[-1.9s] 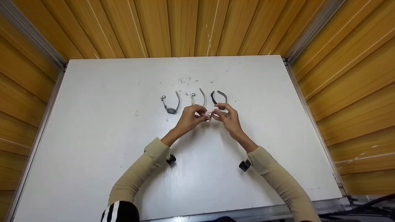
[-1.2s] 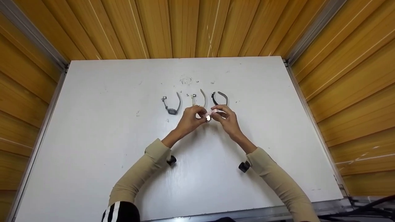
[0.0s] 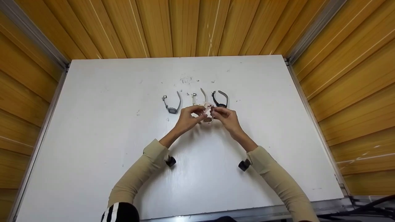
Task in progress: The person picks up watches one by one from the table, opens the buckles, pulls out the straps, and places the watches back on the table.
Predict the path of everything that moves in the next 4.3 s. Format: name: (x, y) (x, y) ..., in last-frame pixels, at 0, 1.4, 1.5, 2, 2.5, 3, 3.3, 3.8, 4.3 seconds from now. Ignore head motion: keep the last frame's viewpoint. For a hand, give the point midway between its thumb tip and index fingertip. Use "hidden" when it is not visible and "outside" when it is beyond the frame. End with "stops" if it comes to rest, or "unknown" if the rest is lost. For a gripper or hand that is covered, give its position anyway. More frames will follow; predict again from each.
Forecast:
pink wristwatch: (207, 117) (207, 119) (207, 119) (210, 119) (213, 118) (227, 113) (238, 106) (247, 101) (247, 108)
left hand: (209, 115) (211, 108) (212, 108) (208, 106) (208, 105) (224, 105) (233, 98) (240, 91) (244, 101)
right hand: (215, 113) (216, 114) (216, 113) (220, 111) (225, 109) (239, 104) (252, 97) (261, 95) (258, 101)

